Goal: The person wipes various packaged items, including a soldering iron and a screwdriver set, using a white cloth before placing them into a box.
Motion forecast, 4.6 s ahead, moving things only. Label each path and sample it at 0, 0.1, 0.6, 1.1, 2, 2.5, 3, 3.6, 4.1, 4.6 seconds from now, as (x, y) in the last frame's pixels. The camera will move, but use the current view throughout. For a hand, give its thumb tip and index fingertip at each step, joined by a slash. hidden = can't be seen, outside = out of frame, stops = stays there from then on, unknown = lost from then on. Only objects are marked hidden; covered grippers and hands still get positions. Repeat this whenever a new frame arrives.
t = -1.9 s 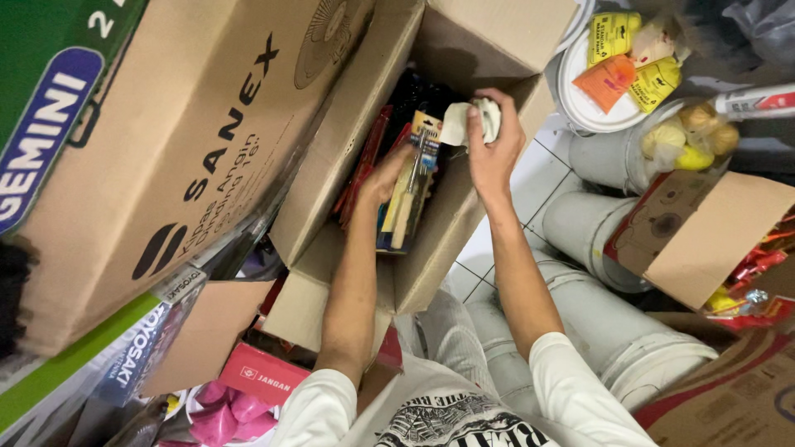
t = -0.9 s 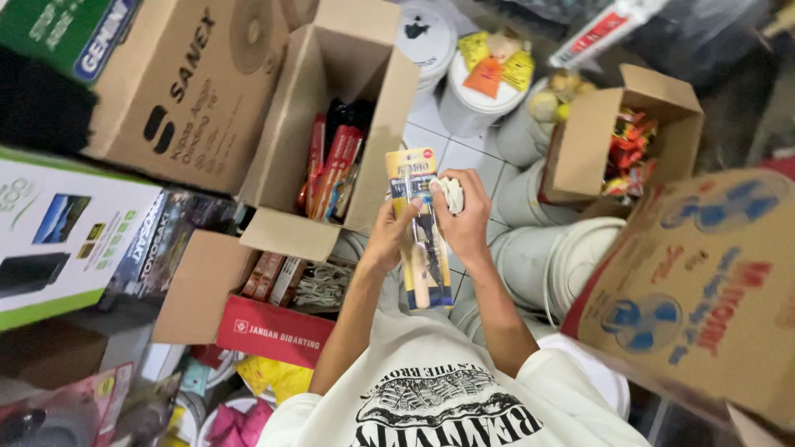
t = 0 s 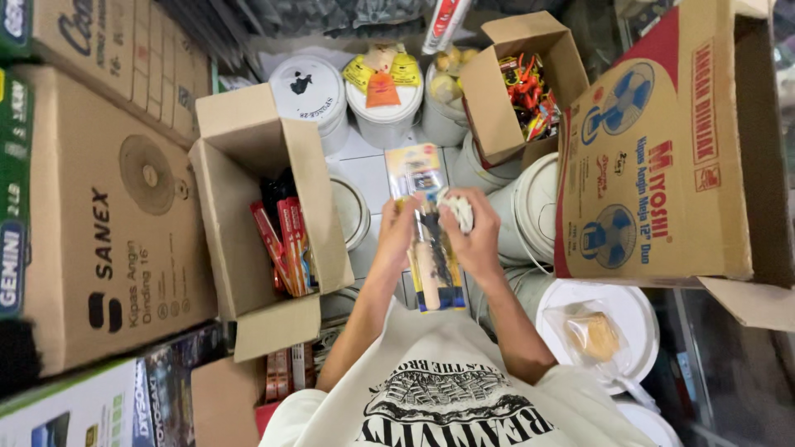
white cloth: (460, 212) (454, 230) (505, 193) (495, 186) (492, 177) (478, 126) (504, 111) (497, 136) (493, 136) (476, 149)
soldering iron in yellow blister pack: (425, 228) (416, 217) (411, 153) (420, 143) (446, 157) (458, 181) (464, 185) (455, 176) (460, 164) (462, 161)
left hand: (415, 196)/(416, 196) (406, 181)/(410, 183) (383, 118)/(412, 113) (375, 121)/(428, 106) (407, 127)/(454, 125) (448, 145)/(461, 143) (468, 151)/(475, 138) (445, 139)/(466, 146) (446, 131)/(451, 119) (453, 118)/(434, 95)
right hand: (443, 208)/(450, 199) (441, 224)/(446, 216) (488, 193)/(491, 183) (482, 186)/(481, 179) (476, 175)/(479, 160) (466, 129)/(472, 108) (488, 108)/(492, 100) (482, 134)/(482, 126) (477, 136)/(484, 118) (466, 156)/(469, 129)

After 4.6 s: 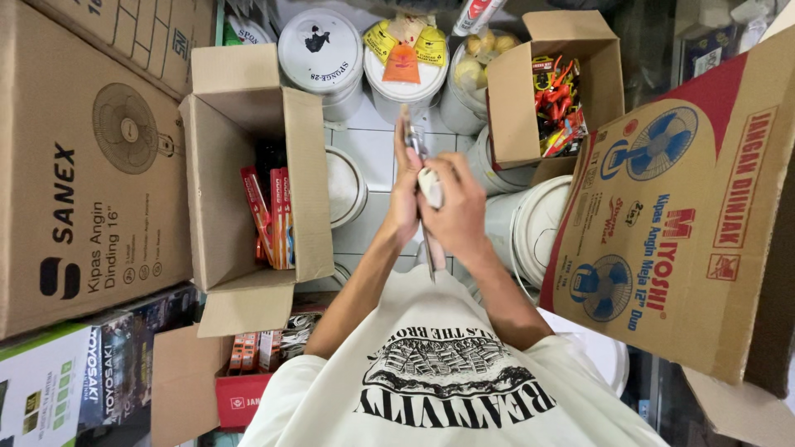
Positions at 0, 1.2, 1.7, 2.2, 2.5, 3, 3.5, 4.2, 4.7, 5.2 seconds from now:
white cloth: (430, 186) (463, 185) (464, 187) (475, 183) (446, 214) (434, 232) (463, 139) (481, 93) outside outside
soldering iron in yellow blister pack: (417, 192) (362, 146) (364, 146) (386, 146) (397, 147) (390, 136) (450, 155) (456, 90) (446, 59) (461, 67)
left hand: (410, 149)/(400, 115) (376, 142)/(368, 112) (415, 148)/(364, 122) (388, 156)/(413, 139) (361, 149)/(431, 149) (365, 139)/(419, 140) (432, 155)/(455, 150) (433, 94)/(462, 101) (435, 44)/(466, 66) (466, 50)/(485, 54)
right hand: (419, 190)/(424, 164) (444, 177)/(459, 166) (452, 189)/(467, 177) (466, 183)/(481, 168) (433, 218)/(442, 197) (426, 236)/(428, 213) (449, 139)/(461, 116) (466, 93)/(481, 75) outside outside

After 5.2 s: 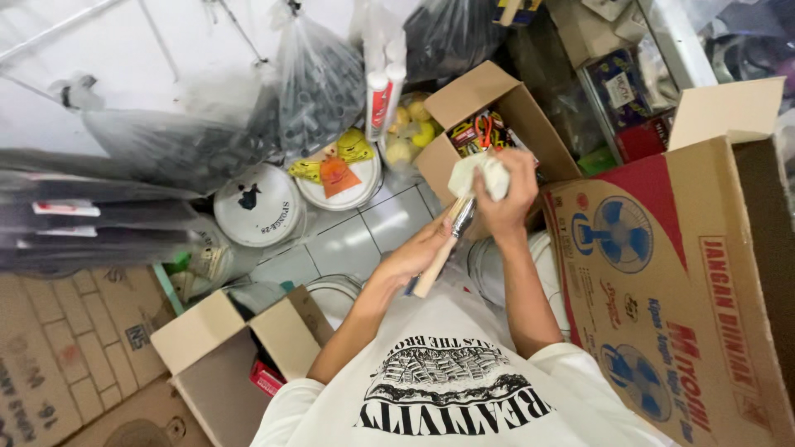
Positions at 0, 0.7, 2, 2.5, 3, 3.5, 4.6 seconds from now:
white cloth: (481, 175) (638, 74) outside outside outside outside (598, 32)
soldering iron in yellow blister pack: (447, 233) (587, 93) outside outside outside outside outside
left hand: (448, 222)/(461, 206) (568, 80)/(585, 67) outside outside outside outside (545, 50)/(546, 43)
right hand: (478, 171)/(495, 158) (632, 63)/(628, 36) outside outside outside outside (587, 17)/outside

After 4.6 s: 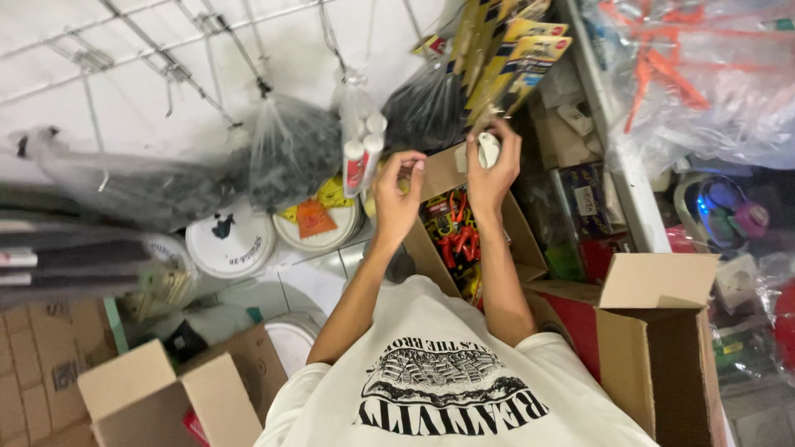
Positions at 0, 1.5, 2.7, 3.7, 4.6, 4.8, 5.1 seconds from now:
white cloth: (482, 151) (23, 423) outside outside (16, 439) outside (134, 403)
soldering iron in yellow blister pack: hidden hidden hidden (89, 358) outside outside outside
left hand: (420, 163)/(421, 156) outside (126, 337)/(129, 330) (68, 345)/(74, 339) outside (14, 431)/(18, 399) (101, 445)/(100, 403)
right hand: (472, 135)/(494, 117) (13, 414)/(12, 402) outside outside outside/(13, 422) outside/(61, 444) (114, 404)/(130, 387)

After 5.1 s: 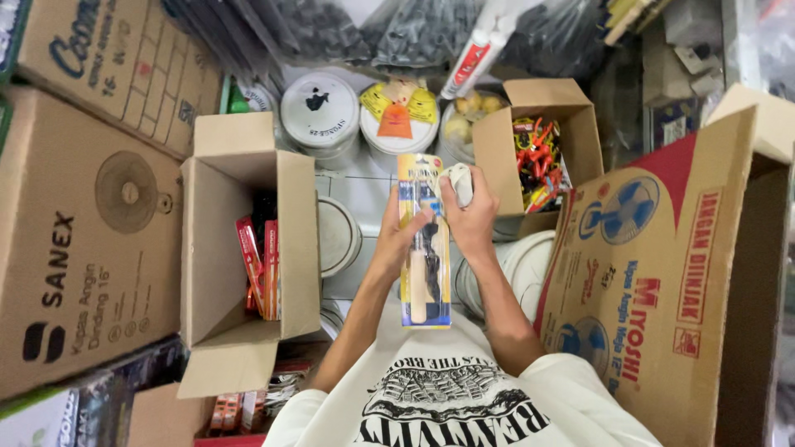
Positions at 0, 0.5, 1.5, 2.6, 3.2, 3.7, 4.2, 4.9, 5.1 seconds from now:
white cloth: (457, 184) (458, 242) (495, 163) (461, 168) (441, 175) (444, 166) (415, 181) (408, 204) (404, 214)
soldering iron in yellow blister pack: (424, 241) (422, 214) (426, 205) (420, 236) (414, 235) (412, 240) (409, 223) (407, 216) (397, 199)
left hand: (428, 211)/(419, 182) (422, 178)/(417, 160) (439, 189)/(442, 155) (452, 223)/(453, 164) (439, 242)/(437, 184) (409, 189)/(442, 186) (388, 179)/(422, 189) (395, 166)/(418, 178) (381, 154)/(408, 169)
right hand: (442, 180)/(456, 170) (443, 240)/(455, 226) (484, 157)/(504, 144) (466, 168)/(468, 148) (444, 201)/(435, 175) (462, 180)/(451, 160) (425, 212)/(412, 187) (417, 228)/(404, 209) (413, 240)/(399, 223)

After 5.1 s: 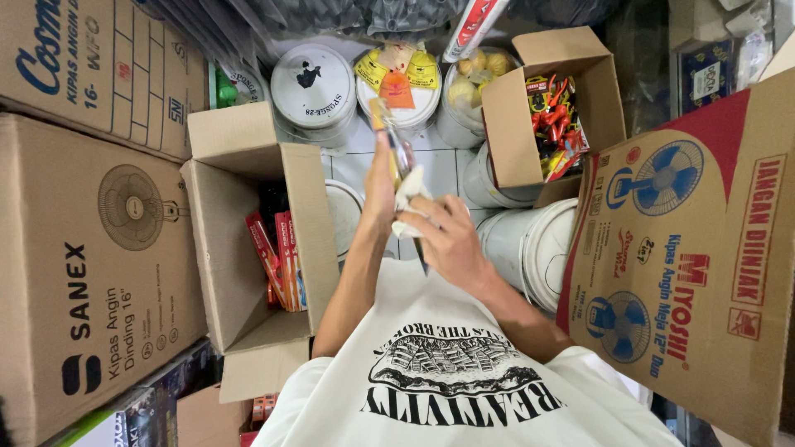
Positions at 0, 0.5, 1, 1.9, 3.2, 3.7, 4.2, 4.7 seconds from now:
white cloth: (409, 205) (440, 213) (457, 213) (462, 191) (481, 180) (497, 187) (482, 188) (553, 142)
soldering iron in yellow blister pack: (400, 184) (353, 157) (358, 155) (398, 131) (433, 153) (447, 157) (486, 178) (533, 136)
left hand: (378, 136)/(409, 149) (294, 133)/(338, 117) (350, 131)/(325, 105) (422, 162)/(408, 141) (403, 176)/(430, 151) (423, 177)/(450, 161) (466, 199)/(483, 187) (507, 150)/(528, 150)
right hand: (421, 231)/(403, 216) (461, 237)/(440, 227) (468, 218)/(449, 212) (446, 191)/(461, 178) (473, 179)/(475, 168) (490, 184)/(502, 173) (468, 195)/(486, 177) (537, 151)/(561, 129)

